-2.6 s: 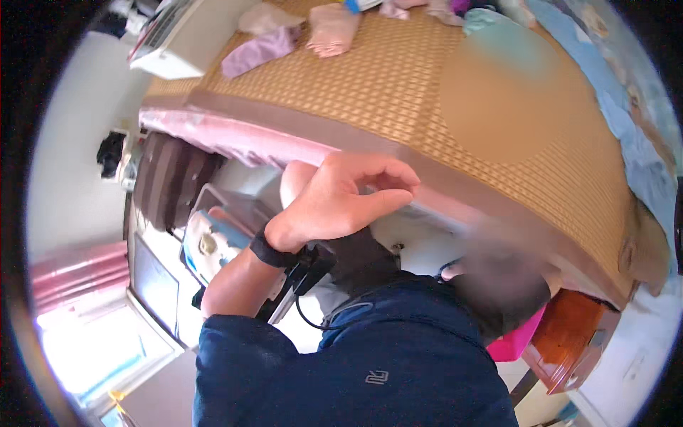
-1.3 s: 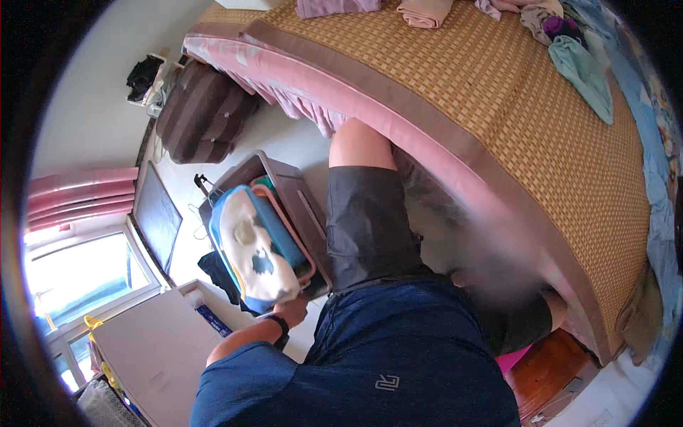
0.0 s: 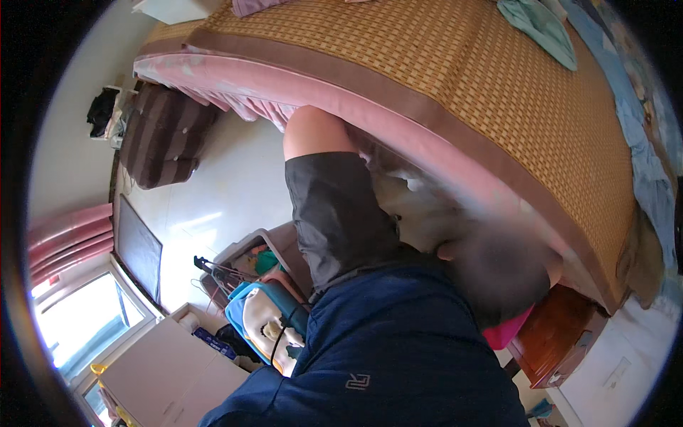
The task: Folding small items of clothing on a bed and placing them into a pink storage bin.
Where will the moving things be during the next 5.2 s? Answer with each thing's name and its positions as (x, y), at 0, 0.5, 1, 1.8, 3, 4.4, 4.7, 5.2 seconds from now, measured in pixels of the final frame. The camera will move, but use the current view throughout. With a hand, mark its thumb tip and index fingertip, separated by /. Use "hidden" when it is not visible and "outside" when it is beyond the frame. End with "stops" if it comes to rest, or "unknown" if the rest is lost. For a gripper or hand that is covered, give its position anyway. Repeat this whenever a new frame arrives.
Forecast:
mint green fabric sleeve cover: (540, 28) (540, 28) (540, 28) (540, 28) (540, 28) (534, 29) (536, 48) (530, 87)
left hand: (285, 347)/(289, 338) (278, 364)/(281, 354) (266, 398)/(267, 390) (275, 376)/(276, 360) (283, 309)/(288, 299) (506, 50)/(521, 22) (504, 60)/(533, 48) (481, 136)/(507, 136)
right hand: (410, 240)/(411, 229) (463, 256)/(467, 250) (458, 272)/(462, 268) (462, 302)/(466, 299) (447, 338)/(449, 336) (561, 75)/(563, 61) (540, 99)/(544, 89) (508, 164)/(517, 137)

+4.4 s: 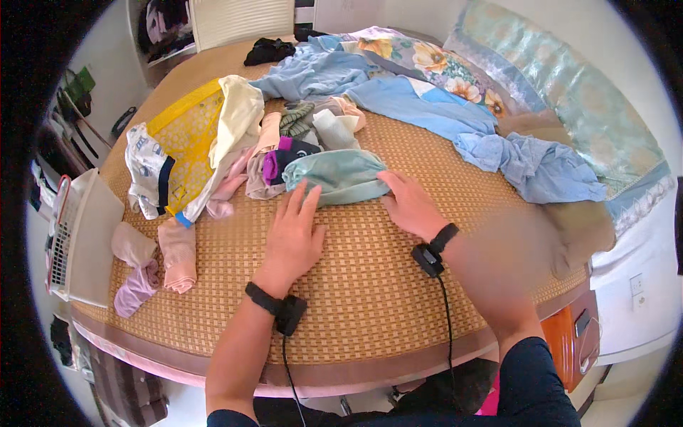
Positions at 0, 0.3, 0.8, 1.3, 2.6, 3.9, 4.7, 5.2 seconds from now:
mint green fabric sleeve cover: (336, 176) (341, 209) (346, 280) (347, 288) (347, 290) (343, 280) (341, 294) (343, 293)
left hand: (322, 229)/(316, 189) (321, 251)/(335, 219) (334, 352)/(351, 344) (338, 352)/(335, 333) (332, 341)/(336, 330) (334, 323)/(327, 315) (332, 326)/(326, 320) (331, 329)/(326, 322)
right hand: (386, 196)/(380, 178) (373, 257)/(371, 243) (373, 349)/(365, 328) (381, 335)/(379, 325) (370, 334)/(367, 326) (363, 319)/(364, 312) (361, 317)/(370, 312) (365, 328)/(367, 317)

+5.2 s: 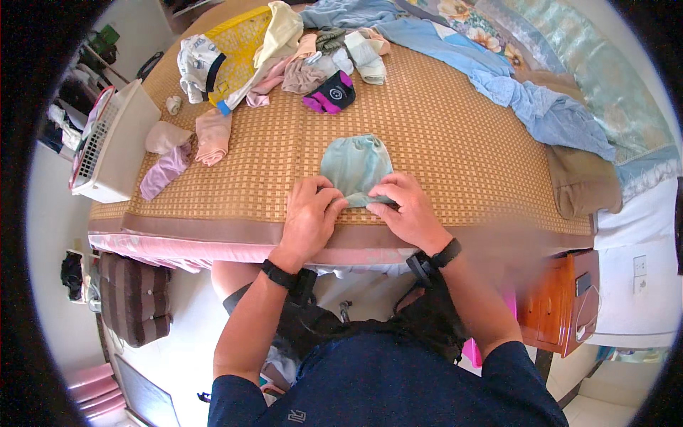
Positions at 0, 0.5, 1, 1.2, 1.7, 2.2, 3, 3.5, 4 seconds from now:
mint green fabric sleeve cover: (356, 170) (356, 168) (356, 174) (356, 175) (358, 182) (358, 193) stops
left hand: (341, 204)/(337, 196) (342, 202)/(338, 191) (341, 203)/(336, 194) (344, 204)/(338, 192) (345, 207)/(340, 198) (343, 219)/(341, 204) (343, 213)/(337, 206) (345, 216)/(342, 206) (342, 207)/(339, 193)
right hand: (372, 204)/(375, 194) (372, 193)/(376, 190) (373, 203)/(376, 191) (373, 200)/(375, 191) (374, 200)/(378, 194) (374, 212)/(378, 204) (369, 224)/(371, 210) (370, 215)/(372, 201) (371, 208)/(373, 195)

